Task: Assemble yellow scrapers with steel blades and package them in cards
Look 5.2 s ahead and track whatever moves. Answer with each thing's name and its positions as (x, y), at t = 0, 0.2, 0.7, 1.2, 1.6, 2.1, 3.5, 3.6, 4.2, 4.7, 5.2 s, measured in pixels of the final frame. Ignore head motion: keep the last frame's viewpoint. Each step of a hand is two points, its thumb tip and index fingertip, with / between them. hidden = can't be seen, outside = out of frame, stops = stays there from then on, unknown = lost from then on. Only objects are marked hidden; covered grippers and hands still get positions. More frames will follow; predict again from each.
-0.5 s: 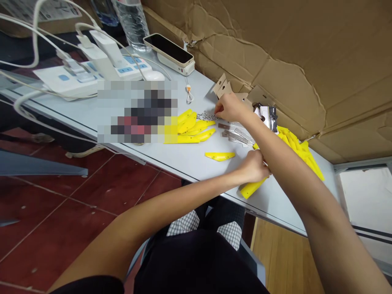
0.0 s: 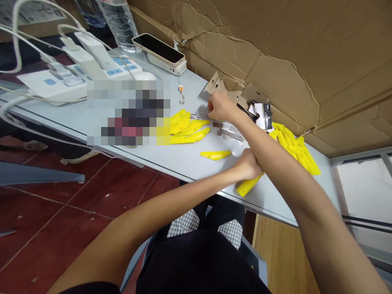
yellow scraper with steel blade: (250, 183) (251, 179) (254, 171) (256, 170) (257, 166) (258, 164) (258, 165) (258, 165) (261, 167) (261, 172) (258, 172)
left hand: (273, 162)/(274, 149) (274, 166)/(269, 153) (275, 162)/(279, 154) (272, 162)/(272, 154) (269, 164)/(272, 157) (267, 163)/(272, 158) (267, 164)/(272, 159) (269, 164)/(271, 159) (282, 162)/(269, 153) (280, 165)/(270, 159) (277, 167)/(269, 157)
right hand: (213, 116)/(210, 113) (223, 111)/(221, 108) (298, 158)/(300, 156) (293, 165)/(294, 161) (281, 167)/(284, 161) (281, 168)/(284, 163) (281, 169)/(286, 164) (283, 168)/(288, 164) (283, 162)/(289, 158) (282, 161)/(284, 159) (278, 157)/(280, 155)

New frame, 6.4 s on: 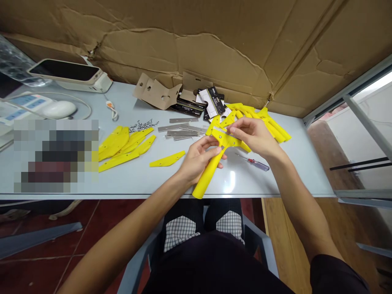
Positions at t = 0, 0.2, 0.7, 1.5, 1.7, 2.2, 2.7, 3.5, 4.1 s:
small screwdriver with clear purple handle: (254, 163) (254, 163) (254, 160) (239, 139) (237, 138) hidden hidden (234, 138) hidden
right hand: (228, 129)/(231, 132) (245, 144)/(247, 146) (254, 160)/(252, 159) (242, 141)/(238, 141) (240, 140)/(236, 141) unknown

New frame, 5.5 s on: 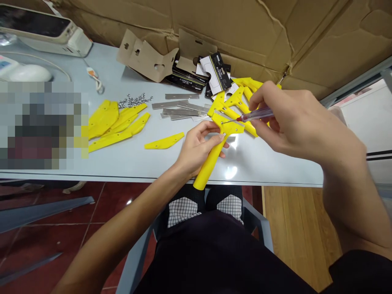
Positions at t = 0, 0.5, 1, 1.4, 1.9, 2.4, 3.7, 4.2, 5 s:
right hand: (251, 122)/(246, 111) (253, 120)/(253, 117) (252, 117)/(250, 119) (254, 118)/(255, 121) (255, 115)/(251, 113) (250, 120)/(246, 118) (245, 119)/(254, 119) (251, 122)/(245, 117) (247, 125)/(251, 120)

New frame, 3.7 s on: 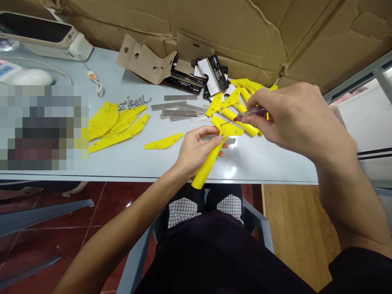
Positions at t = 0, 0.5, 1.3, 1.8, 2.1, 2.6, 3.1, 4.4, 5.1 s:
yellow scraper with steel blade: (214, 151) (214, 151) (214, 151) (214, 150) (214, 149) (212, 134) (213, 124) (187, 90) (171, 79)
small screwdriver with clear purple handle: (244, 116) (244, 117) (245, 120) (243, 128) (266, 141) (258, 143) stops
black and white packaging card: (213, 74) (213, 74) (213, 74) (213, 74) (213, 74) (213, 74) (213, 74) (254, 65) (247, 98)
small silver screw: (221, 125) (221, 125) (221, 126) (220, 125) (220, 124) (213, 109) (210, 102) hidden hidden
left hand: (226, 138)/(221, 133) (225, 138)/(220, 133) (226, 138)/(221, 134) (226, 136)/(221, 131) (225, 135)/(220, 131) (219, 121)/(211, 116) (222, 113)/(210, 101) (180, 80)/(171, 78) (158, 67)/(149, 68)
right hand: (241, 118)/(250, 118) (248, 121)/(242, 116) (244, 124)/(247, 119) (246, 131)/(242, 130) (263, 142)/(257, 141) (260, 146)/(256, 144) (242, 82)/(245, 92) (251, 86)/(250, 82) (244, 112)/(243, 108)

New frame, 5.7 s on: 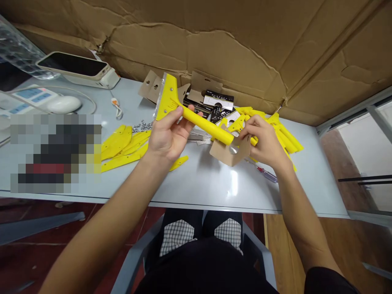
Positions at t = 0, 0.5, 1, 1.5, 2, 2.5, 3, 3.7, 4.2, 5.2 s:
yellow scraper with steel blade: (191, 116) (196, 121) (204, 127) (224, 120) (218, 132) (210, 137) (224, 138) (229, 144) (232, 154) (224, 161)
black and white packaging card: (230, 150) (216, 140) (213, 134) (224, 123) (215, 116) (201, 113) (211, 117) (211, 131) (216, 139) (210, 149)
left hand: (185, 106)/(177, 107) (196, 114)/(184, 114) (206, 118)/(198, 116) (218, 131)/(212, 116) (214, 127)/(202, 116) (198, 114)/(191, 114) (206, 120)/(202, 118) (213, 127)/(208, 127) (218, 137)/(212, 136) (207, 146)/(206, 144)
right hand: (246, 142)/(240, 143) (231, 133)/(231, 126) (221, 138)/(225, 125) (226, 130)/(241, 113) (219, 141)/(218, 131) (214, 152)/(212, 143) (219, 140)/(221, 134) (227, 146)/(223, 139) (224, 141)/(228, 147) (222, 167)/(227, 165)

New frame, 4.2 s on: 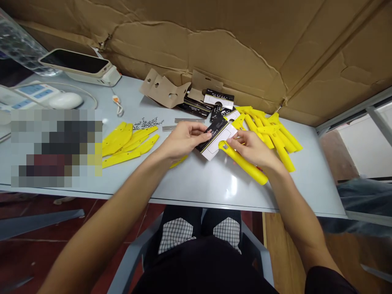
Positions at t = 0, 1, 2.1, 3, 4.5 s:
yellow scraper with steel blade: (232, 153) (223, 160) (213, 165) (214, 163) (230, 143)
black and white packaging card: (216, 137) (210, 147) (208, 143) (209, 142) (210, 131)
left hand: (217, 135)/(212, 134) (207, 144)/(206, 142) (214, 183)/(218, 173) (195, 187)/(194, 161) (215, 131)/(214, 132)
right hand: (223, 139)/(228, 145) (221, 165)/(226, 163) (229, 198)/(223, 188) (228, 188)/(233, 165) (229, 144)/(227, 130)

